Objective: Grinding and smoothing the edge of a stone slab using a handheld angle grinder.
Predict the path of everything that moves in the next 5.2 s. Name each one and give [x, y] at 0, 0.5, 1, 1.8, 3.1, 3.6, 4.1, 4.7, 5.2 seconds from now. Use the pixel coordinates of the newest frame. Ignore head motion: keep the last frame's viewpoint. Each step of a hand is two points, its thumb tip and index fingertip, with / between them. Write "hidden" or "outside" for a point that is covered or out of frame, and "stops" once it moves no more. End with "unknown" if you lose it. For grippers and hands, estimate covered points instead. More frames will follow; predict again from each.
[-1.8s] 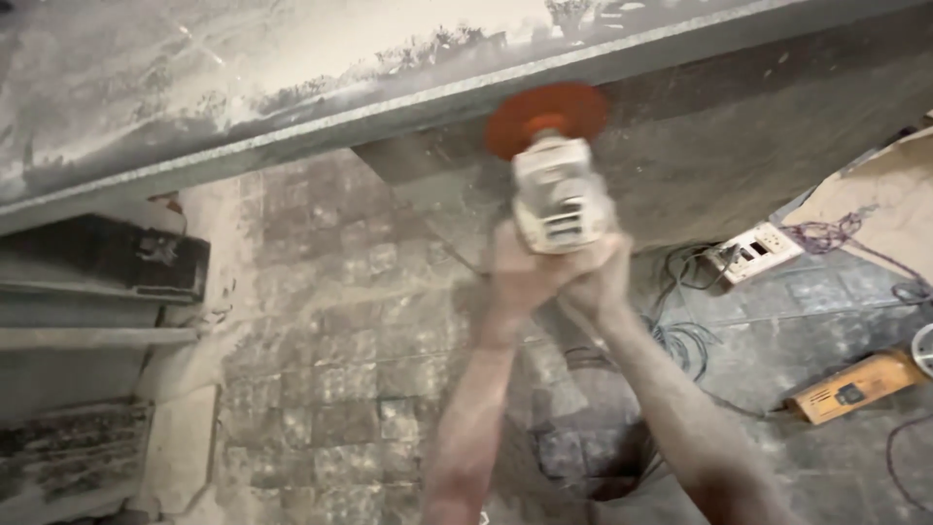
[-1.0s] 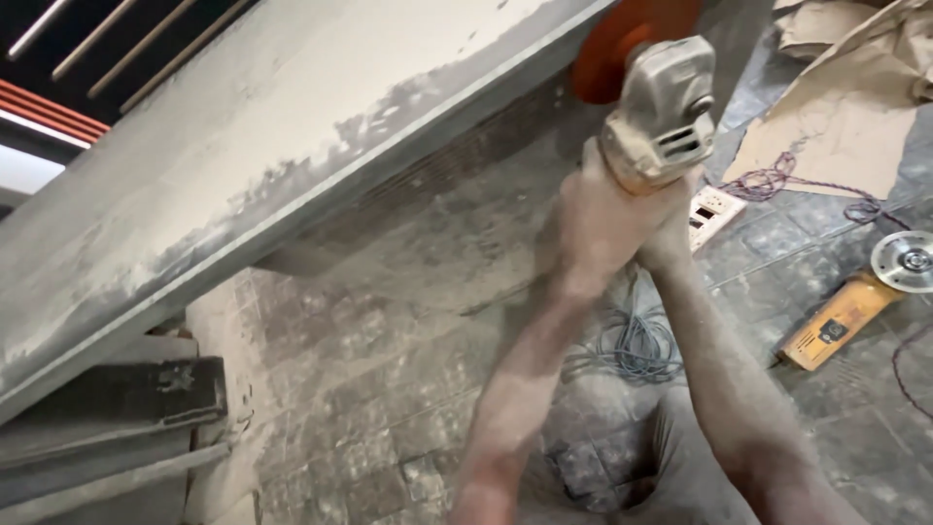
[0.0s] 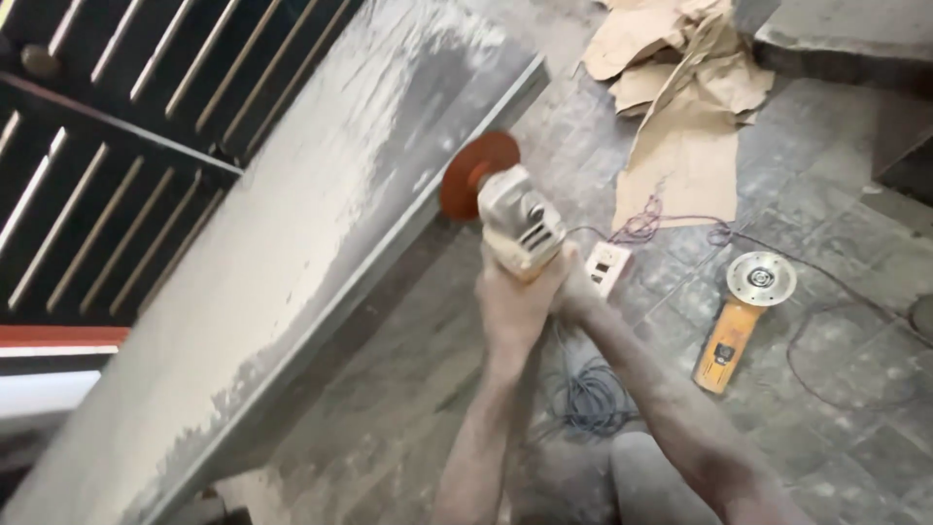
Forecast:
angle grinder with red disc: [516, 216] [543, 201] [552, 196] [553, 205] [538, 235] [561, 209] [525, 244] [543, 224] [524, 254]
left hand: [572, 253]/[518, 227] [594, 239]/[537, 215] [601, 234]/[544, 212] [602, 235]/[549, 211] [599, 250]/[546, 220] [600, 240]/[563, 216] [577, 251]/[531, 223] [571, 262]/[533, 238] [566, 272]/[516, 242]
right hand: [521, 278]/[523, 241] [537, 271]/[541, 235] [542, 262]/[543, 232] [568, 246]/[556, 223] [550, 278]/[545, 244] [545, 280]/[546, 250] [538, 286]/[535, 255] [539, 292]/[535, 258] [536, 298]/[538, 264]

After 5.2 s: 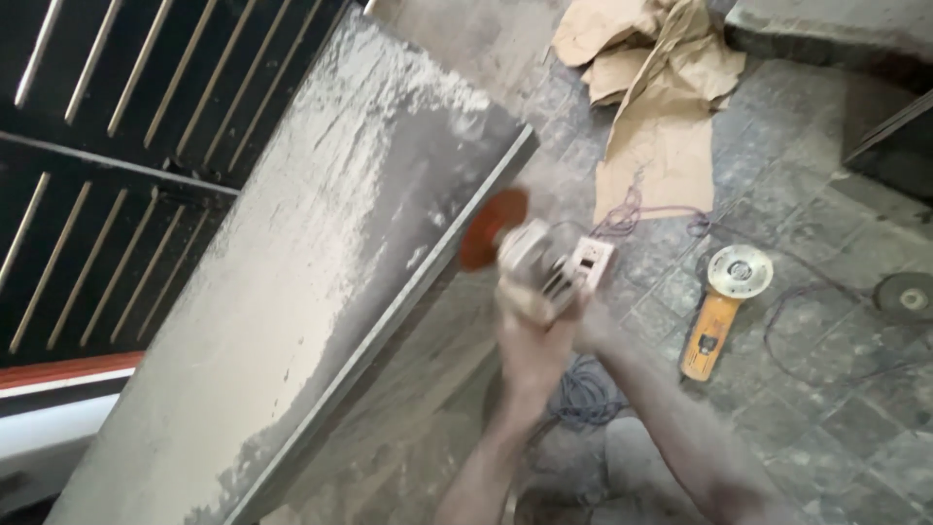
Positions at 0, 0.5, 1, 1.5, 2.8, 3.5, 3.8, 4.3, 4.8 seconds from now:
angle grinder with red disc: [534, 264] [572, 226] [592, 258] [515, 297] [607, 188] [626, 167] [478, 297] [680, 106] [386, 384]
left hand: [587, 292]/[530, 260] [610, 269]/[571, 259] [636, 291]/[587, 265] [545, 370]/[496, 330] [660, 260]/[570, 227] [673, 241]/[603, 206] [551, 317]/[518, 287] [723, 198]/[645, 166] [468, 378]/[442, 355]
right hand: [544, 304]/[544, 268] [545, 312]/[541, 272] [602, 289]/[555, 257] [545, 342]/[532, 317] [595, 261]/[584, 226] [594, 247]/[581, 211] [509, 349]/[499, 273] [631, 204]/[647, 140] [434, 398]/[419, 343]

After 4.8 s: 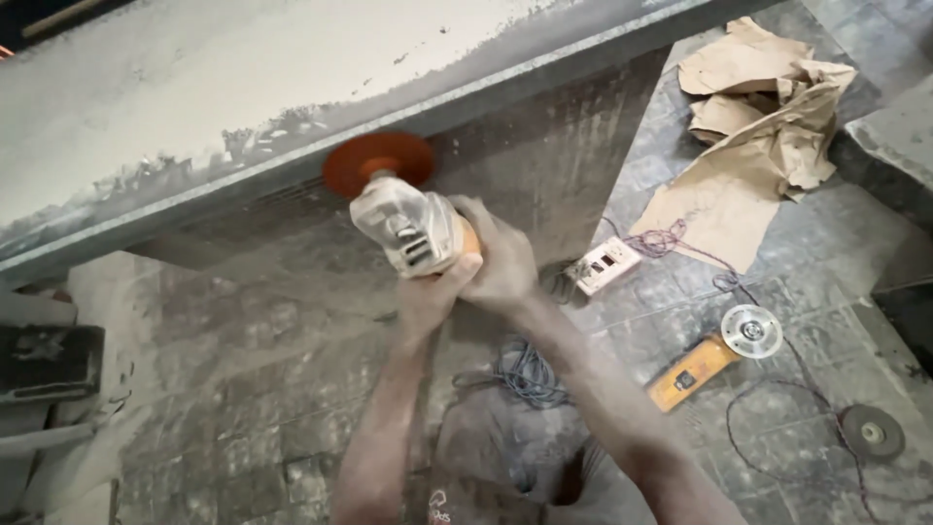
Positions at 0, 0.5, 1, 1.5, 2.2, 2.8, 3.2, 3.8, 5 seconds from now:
angle grinder with red disc: [404, 222] [734, 94] [537, 173] [613, 139] [691, 126] [653, 138] [811, 100] [772, 100] [709, 134]
left hand: [479, 263]/[465, 232] [727, 174]/[673, 135] [582, 229]/[570, 192] [651, 203]/[630, 185] [722, 196]/[669, 153] [695, 201]/[675, 177] [816, 173]/[752, 125] [779, 173]/[727, 136] [747, 200]/[706, 161]
right hand: [446, 256]/[461, 197] [652, 171]/[670, 131] [531, 237]/[538, 199] [588, 220]/[594, 198] [644, 192]/[651, 169] [622, 209]/[663, 158] [711, 125]/[789, 153] [681, 167]/[694, 136] [659, 200]/[667, 171]

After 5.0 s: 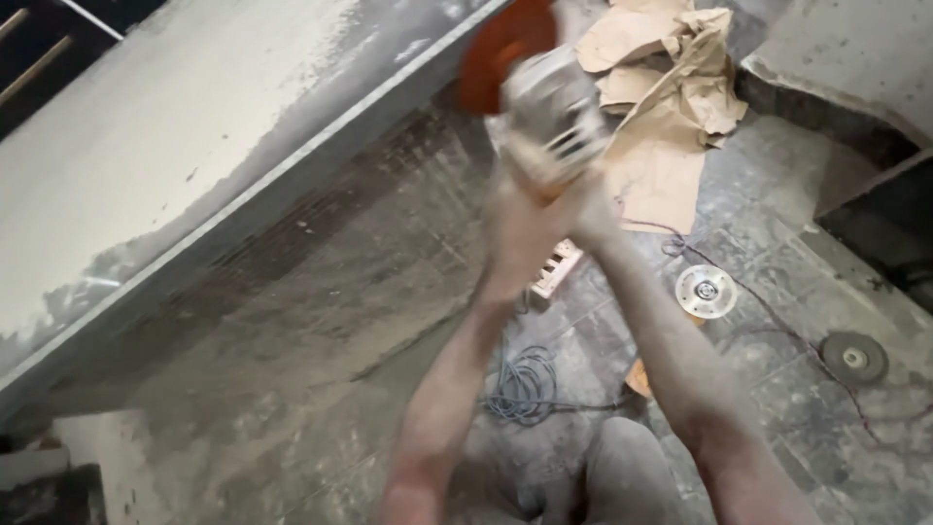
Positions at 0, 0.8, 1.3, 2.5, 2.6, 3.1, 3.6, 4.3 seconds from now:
angle grinder with red disc: [553, 114] [595, 70] [555, 85] [553, 109] [555, 92] [497, 129] [325, 252] [247, 304]
left hand: [594, 177]/[553, 144] [626, 140]/[575, 113] [611, 154]/[541, 114] [576, 179]/[528, 141] [571, 169]/[534, 139] [522, 208]/[505, 183] [380, 284]/[368, 256] [326, 324]/[308, 289]
right hand: [537, 187]/[538, 155] [545, 176]/[541, 168] [541, 165]/[546, 132] [528, 185]/[521, 160] [532, 166]/[527, 149] [503, 204]/[498, 174] [360, 296]/[361, 225] [279, 347]/[279, 267]

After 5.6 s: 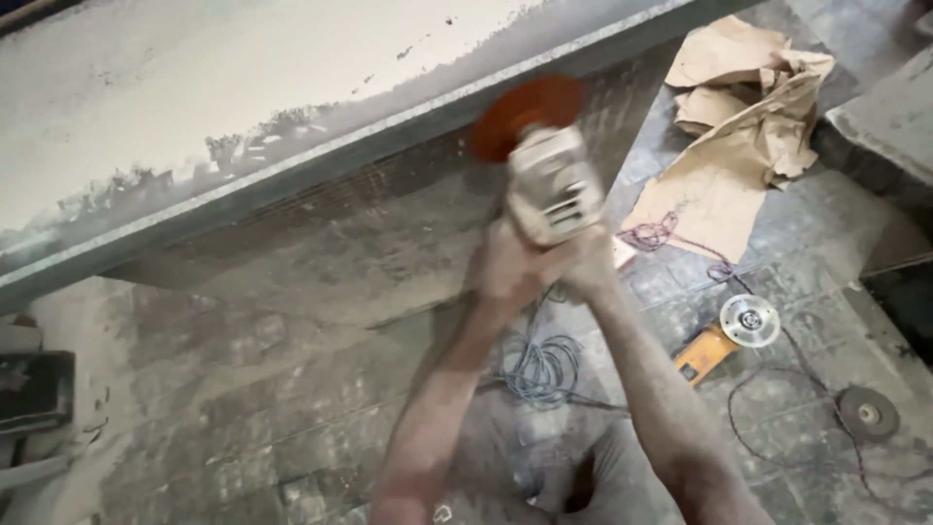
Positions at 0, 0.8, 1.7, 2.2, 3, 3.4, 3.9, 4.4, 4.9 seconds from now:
angle grinder with red disc: [553, 179] [597, 178] [657, 151] [618, 155] [744, 110] [672, 128] [714, 126] [532, 183] [458, 195]
left hand: [587, 232]/[568, 205] [635, 234]/[619, 205] [681, 212]/[658, 192] [666, 216]/[652, 192] [777, 184]/[721, 142] [735, 189]/[696, 152] [771, 185]/[731, 154] [559, 250]/[533, 209] [476, 255]/[458, 217]
right hand: [544, 247]/[551, 214] [571, 243]/[578, 218] [596, 228]/[605, 201] [596, 221]/[605, 202] [670, 186]/[680, 157] [634, 193]/[640, 173] [659, 200]/[668, 166] [511, 246]/[523, 205] [429, 253]/[431, 219]

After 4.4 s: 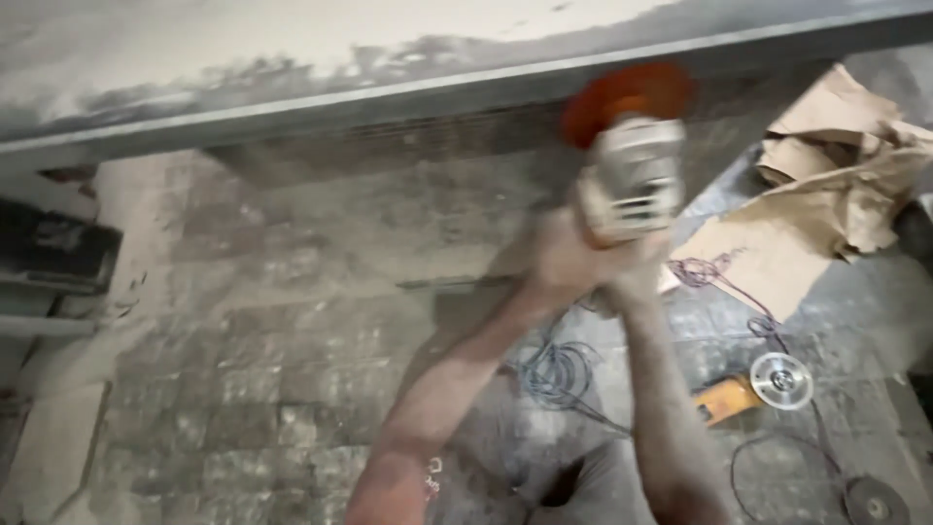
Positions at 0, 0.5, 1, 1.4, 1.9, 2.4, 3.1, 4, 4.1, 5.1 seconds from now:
angle grinder with red disc: [634, 174] [555, 169] [435, 188] [499, 184] [530, 200] [545, 196] [624, 182] [425, 204] [364, 214] [519, 179]
left hand: [652, 246]/[630, 200] [559, 232]/[548, 191] [485, 244]/[473, 206] [516, 252]/[501, 189] [538, 265]/[528, 205] [559, 266]/[544, 198] [637, 248]/[620, 194] [439, 276]/[437, 206] [424, 271]/[410, 213] [543, 249]/[530, 200]
right hand: [589, 235]/[612, 197] [506, 221]/[518, 187] [426, 242]/[451, 186] [480, 235]/[499, 207] [504, 246]/[516, 223] [523, 249]/[552, 205] [572, 229]/[612, 186] [429, 254]/[447, 216] [381, 263]/[400, 209] [499, 240]/[511, 208]

